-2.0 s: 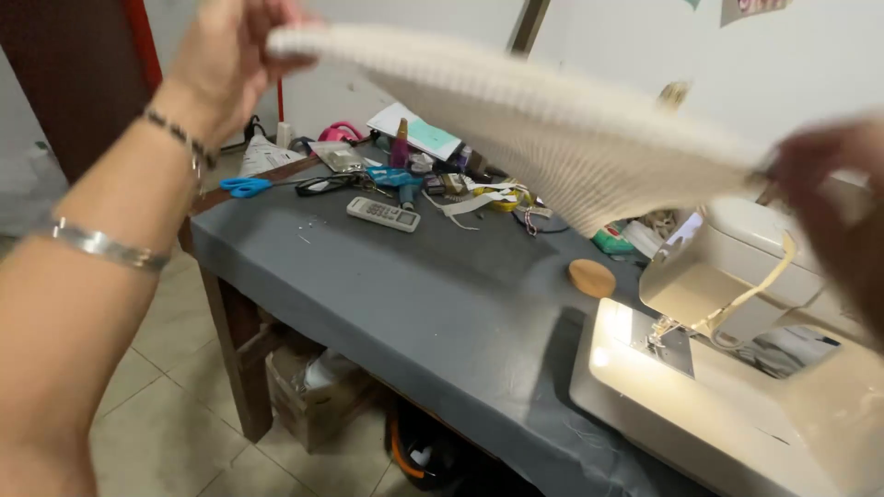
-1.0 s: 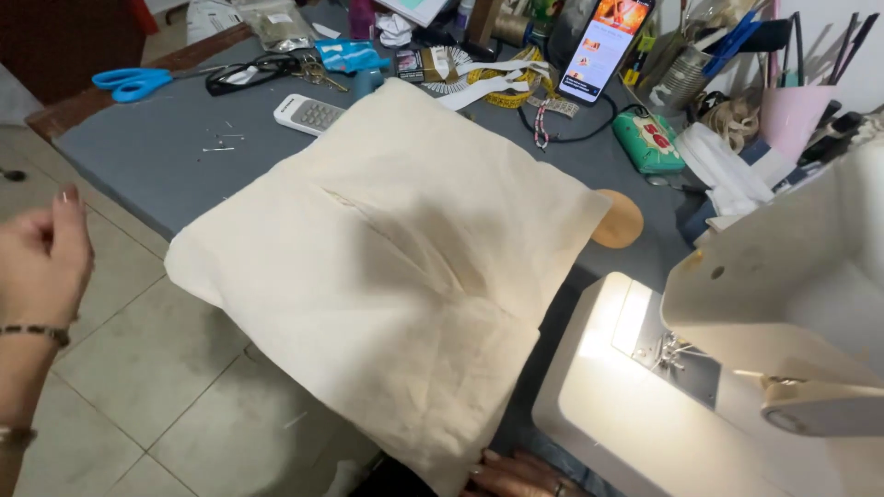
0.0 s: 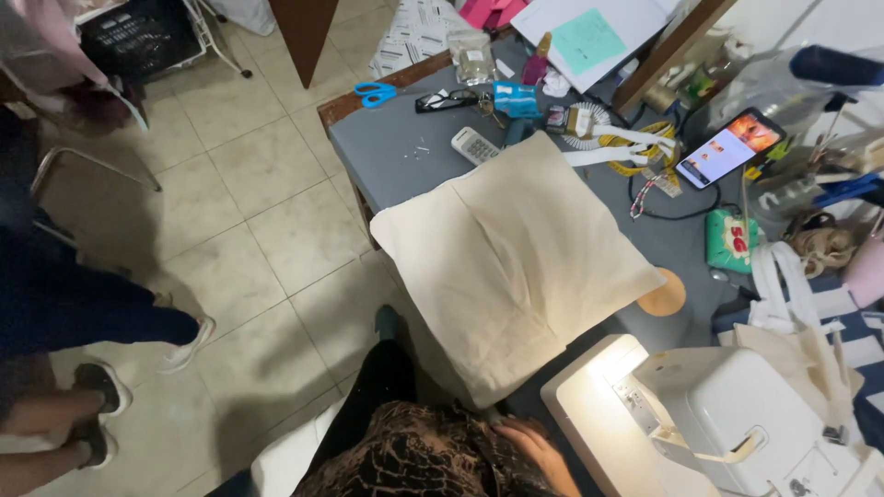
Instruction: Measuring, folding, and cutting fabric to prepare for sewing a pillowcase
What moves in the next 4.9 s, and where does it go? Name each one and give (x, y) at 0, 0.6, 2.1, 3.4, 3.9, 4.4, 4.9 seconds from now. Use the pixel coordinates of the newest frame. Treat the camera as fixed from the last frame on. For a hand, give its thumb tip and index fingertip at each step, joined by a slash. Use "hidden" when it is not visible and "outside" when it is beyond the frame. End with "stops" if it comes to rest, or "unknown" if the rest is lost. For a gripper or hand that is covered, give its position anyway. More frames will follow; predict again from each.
cream fabric pillowcase: (511, 262) (514, 247) (525, 239) (517, 237) (506, 186) (503, 172) (494, 154)
left hand: (233, 457)/(221, 465) (409, 187)/(412, 181) (473, 249)/(486, 248) (434, 194)/(434, 180) (431, 194)/(430, 187) (429, 192)/(434, 180) (427, 160)/(431, 159)
right hand: (510, 450)/(491, 428) (491, 301)/(499, 291) (512, 280)/(508, 284) (527, 335)/(533, 341) (440, 165)/(443, 146) (449, 169)/(453, 170) (455, 155)/(463, 153)

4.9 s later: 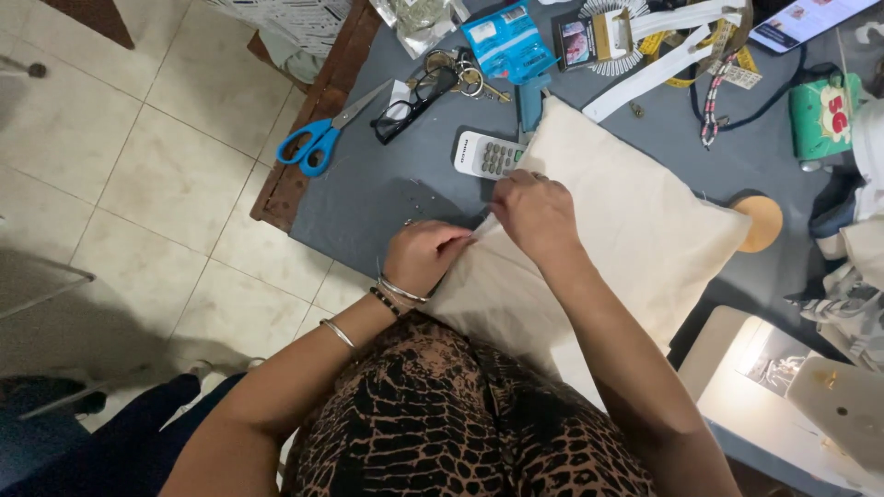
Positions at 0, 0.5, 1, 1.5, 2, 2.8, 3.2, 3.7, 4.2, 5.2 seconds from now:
blue-handled scissors: (334, 126) (334, 126) (322, 132) (460, 278) (541, 271) (530, 269) (525, 253) (541, 253) (527, 313) (506, 276)
left hand: (466, 239)/(470, 233) (366, 153)/(350, 119) (327, 134)/(325, 117) (453, 263)/(457, 241) (498, 214)/(497, 182) (482, 198)/(484, 197) (482, 205)/(485, 206) (445, 187)/(450, 185) (465, 232)/(469, 224) (470, 220)/(469, 221)
right hand: (493, 206)/(501, 195) (513, 177)/(511, 180) (570, 218)/(565, 208) (489, 305)/(467, 283) (550, 321)/(515, 295) (546, 286)/(511, 287) (537, 269)/(507, 271) (558, 275)/(516, 274) (537, 341)/(516, 321) (521, 310)/(530, 282)

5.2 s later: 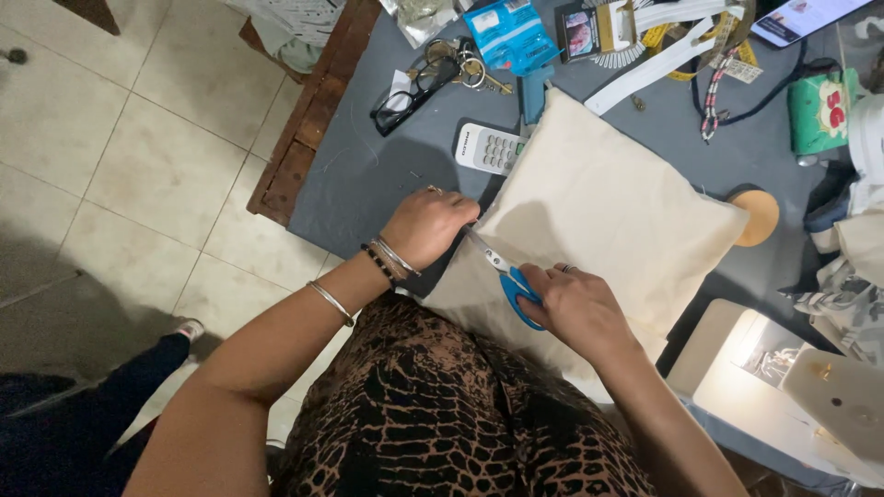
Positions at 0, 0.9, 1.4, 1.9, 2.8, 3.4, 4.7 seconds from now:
blue-handled scissors: (503, 269) (592, 256) (601, 230) (584, 225) (668, 267) (691, 262) (869, 151)
left hand: (466, 213)/(465, 214) (546, 123)/(532, 122) (494, 67)/(471, 88) (544, 152)/(533, 138) (544, 119)/(534, 111) (694, 189)/(690, 182) (668, 190)/(675, 174)
right hand: (518, 303)/(527, 275) (589, 285)/(589, 267) (599, 253)/(582, 246) (581, 249)/(573, 243) (663, 284)/(651, 274) (694, 281)/(684, 274) (802, 190)/(824, 169)

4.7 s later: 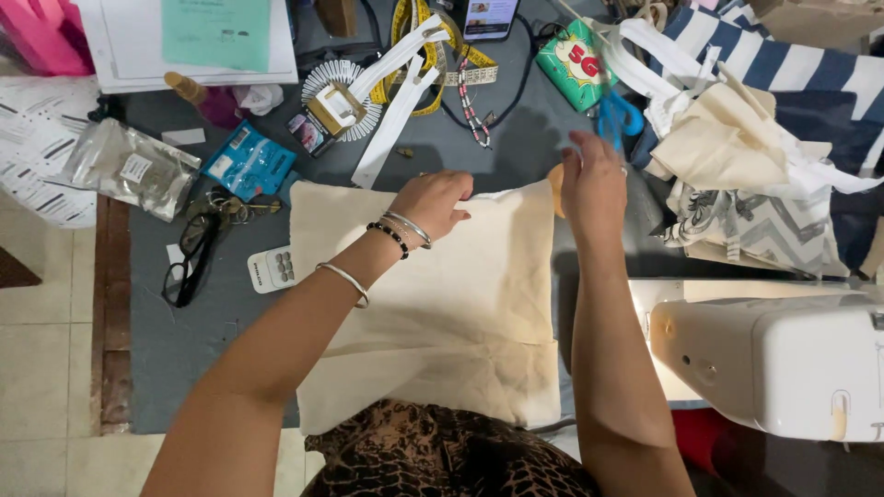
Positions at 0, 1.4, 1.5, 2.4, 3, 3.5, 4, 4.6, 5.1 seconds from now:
cream fabric pillowcase: (428, 304) (426, 298) (422, 299) (417, 305) (398, 308) (358, 302) (358, 288) (354, 302) (354, 302)
blue-handled scissors: (610, 94) (609, 157) (609, 157) (609, 157) (609, 157) (609, 157) (609, 157) (609, 157) (607, 103)
left hand: (463, 216)/(463, 199) (464, 285)/(453, 228) (452, 293)/(442, 241) (330, 442)/(322, 389) (272, 357)/(257, 315) (397, 364)/(400, 333) (474, 364)/(472, 348) (475, 367)/(472, 357) (452, 371)/(463, 369)
right hand: (570, 160)/(576, 133) (566, 248)/(544, 232) (567, 270)/(548, 252) (546, 350)/(564, 330) (543, 349)/(550, 351) (468, 372)/(472, 362) (497, 324)/(502, 324) (430, 131)/(432, 122) (621, 131)/(640, 106)

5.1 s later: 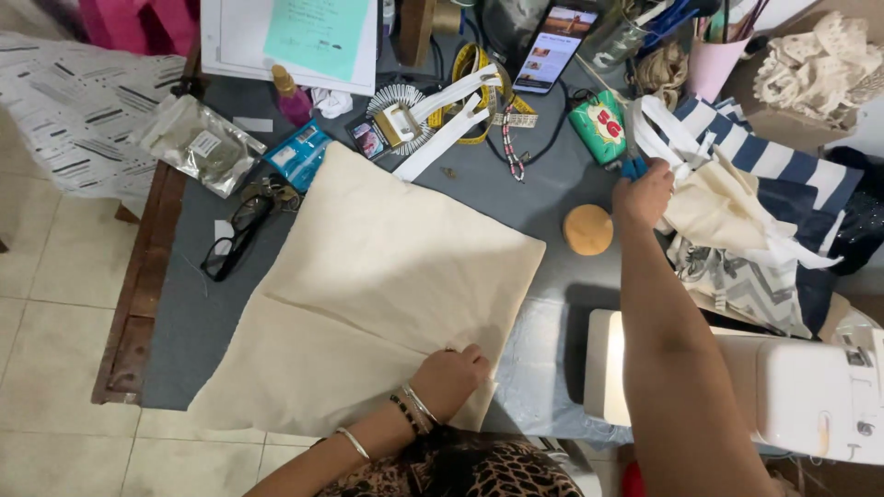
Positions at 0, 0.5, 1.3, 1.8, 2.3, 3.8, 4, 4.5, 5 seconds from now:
cream fabric pillowcase: (376, 301) (380, 305) (394, 304) (401, 300) (402, 300) (399, 309) (399, 309) (399, 295) (428, 302)
blue-handled scissors: (631, 155) (632, 170) (517, 462) (518, 442) (512, 434) (470, 396) (535, 377) (544, 326) (544, 326)
left hand: (463, 377)/(474, 376) (471, 368)/(471, 366) (482, 373)/(483, 370) (481, 381)/(483, 380) (477, 384)/(480, 385) (429, 313)/(434, 309) (229, 254)/(220, 228) (204, 381)/(199, 368) (256, 370)/(254, 372)
right hand: (632, 182)/(649, 164) (618, 174)/(625, 186) (535, 476)/(491, 477) (534, 455)/(492, 450) (527, 453)/(490, 447) (483, 438)/(486, 409) (519, 399)/(530, 366) (518, 388)/(524, 380) (498, 403)/(512, 415)

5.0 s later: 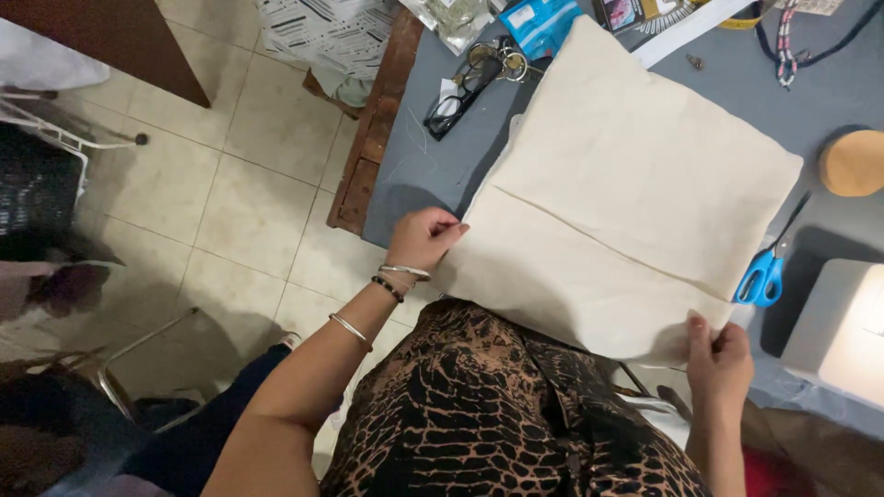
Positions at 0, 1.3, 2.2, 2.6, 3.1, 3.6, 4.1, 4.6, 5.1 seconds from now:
cream fabric pillowcase: (622, 204) (594, 211) (591, 207) (590, 206) (584, 203) (569, 205) (570, 201) (580, 205) (579, 207)
blue-handled scissors: (773, 254) (806, 305) (518, 292) (515, 283) (510, 272) (529, 271) (511, 311) (479, 269) (598, 234)
left hand: (464, 224)/(456, 228) (443, 248)/(453, 241) (448, 251)/(458, 249) (454, 251)/(459, 246) (452, 251)/(460, 244) (401, 254)/(401, 255) (453, 307)/(456, 283) (469, 311)/(476, 283) (458, 301)/(462, 276)
right hand: (692, 319)/(698, 337) (766, 333)/(788, 324) (551, 324)/(549, 291) (542, 309)/(542, 281) (534, 296)/(546, 278) (554, 310)/(547, 277) (542, 338)/(532, 307) (469, 298)/(486, 266) (573, 270)/(594, 250)

